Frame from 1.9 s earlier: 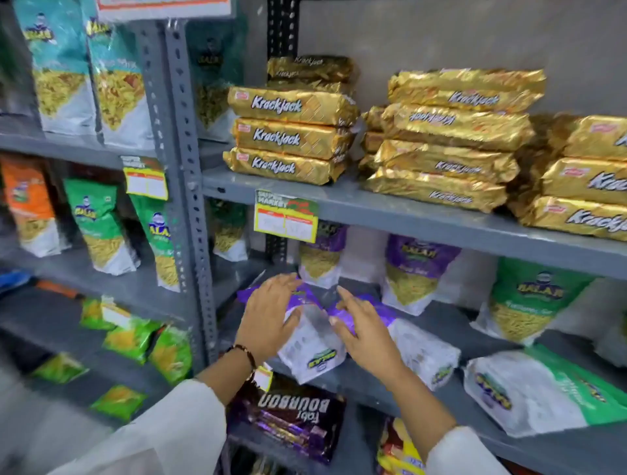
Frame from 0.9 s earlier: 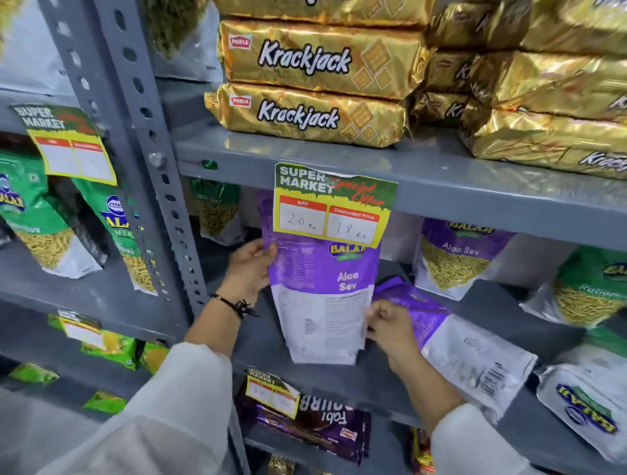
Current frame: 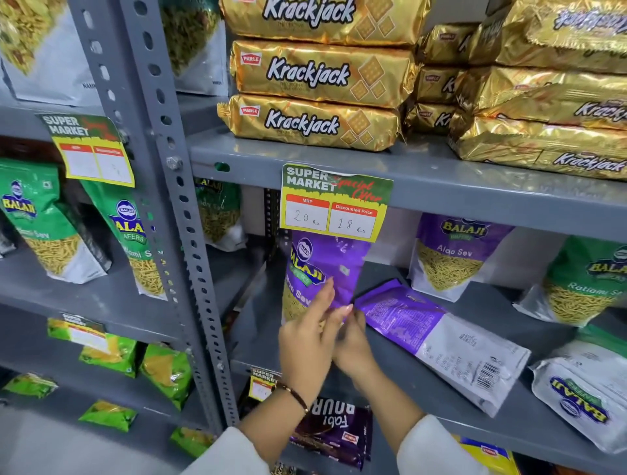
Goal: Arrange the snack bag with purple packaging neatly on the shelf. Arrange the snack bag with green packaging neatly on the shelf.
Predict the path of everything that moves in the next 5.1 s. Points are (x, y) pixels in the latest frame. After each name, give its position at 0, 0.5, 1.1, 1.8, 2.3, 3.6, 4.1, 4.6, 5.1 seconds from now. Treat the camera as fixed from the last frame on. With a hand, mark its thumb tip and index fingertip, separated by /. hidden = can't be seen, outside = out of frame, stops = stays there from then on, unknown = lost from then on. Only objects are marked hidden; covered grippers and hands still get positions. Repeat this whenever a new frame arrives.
purple Aloo Sev snack bag: (318, 274) (311, 278) (300, 286) stops
purple Aloo Sev snack bag: (446, 343) (446, 343) (433, 344) (468, 302) (487, 296) (459, 306) stops
green Ratlami Sev snack bag: (583, 390) (583, 390) (583, 390) (583, 390) (583, 390) (583, 390) (599, 398) outside outside
left hand: (330, 296)/(321, 276) (271, 250)/(284, 253) (402, 331)/(411, 345) (428, 288)/(446, 289) (535, 344)/(498, 318) (595, 322)/(583, 327) (603, 363)/(571, 363) (586, 361)/(575, 341) (590, 378)/(587, 353)
right hand: (311, 333)/(326, 303) (334, 317)/(337, 296) (483, 336)/(484, 333) (499, 351)/(498, 353) (473, 378)/(471, 332) outside outside outside outside

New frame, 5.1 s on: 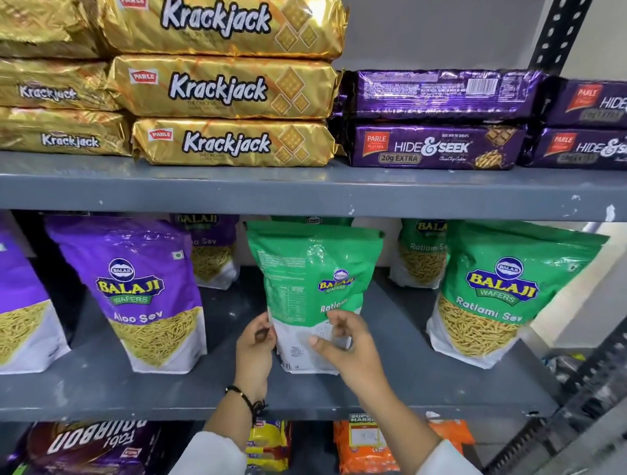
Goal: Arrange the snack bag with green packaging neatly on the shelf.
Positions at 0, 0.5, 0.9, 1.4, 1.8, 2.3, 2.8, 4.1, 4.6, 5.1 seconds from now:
green Ratlami Sev snack bag: (500, 292) (500, 292) (500, 292) (500, 292) (500, 292) (496, 297) (493, 300) (479, 296) (477, 297) (490, 301)
left hand: (274, 335)/(277, 313) (296, 347)/(295, 332) (263, 316)/(281, 306) (369, 332)/(371, 318) (448, 333)/(435, 290) (463, 363)/(461, 309) (476, 356)/(467, 312) (466, 344)/(494, 326) (465, 341)/(498, 326) (375, 368)/(390, 345)
right hand: (309, 340)/(323, 318) (329, 313)/(342, 287) (336, 301)/(337, 285) (480, 308)/(480, 311) (518, 364)/(516, 330) (515, 359)/(505, 322) (514, 365)/(503, 326) (511, 360)/(499, 323) (511, 356)/(501, 320) (469, 361)/(477, 349)

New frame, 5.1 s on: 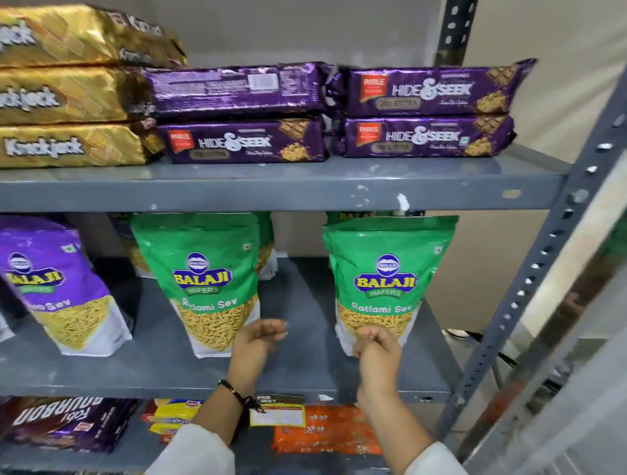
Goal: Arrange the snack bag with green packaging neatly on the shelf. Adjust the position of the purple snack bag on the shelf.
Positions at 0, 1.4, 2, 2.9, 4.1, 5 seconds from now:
purple Aloo Sev snack bag: (5, 328) (5, 328) (5, 328) (5, 328) (5, 328) (1, 282)
green Ratlami Sev snack bag: (206, 282) (229, 284) (251, 288) stops
left hand: (265, 352)/(276, 329) (185, 340)/(188, 303) (90, 346)/(92, 330) (34, 346)/(61, 303) (16, 345)/(36, 304) outside
right hand: (351, 345)/(351, 333) (241, 348)/(244, 315) (176, 344)/(170, 331) (103, 332)/(120, 312) (103, 340)/(111, 319) outside

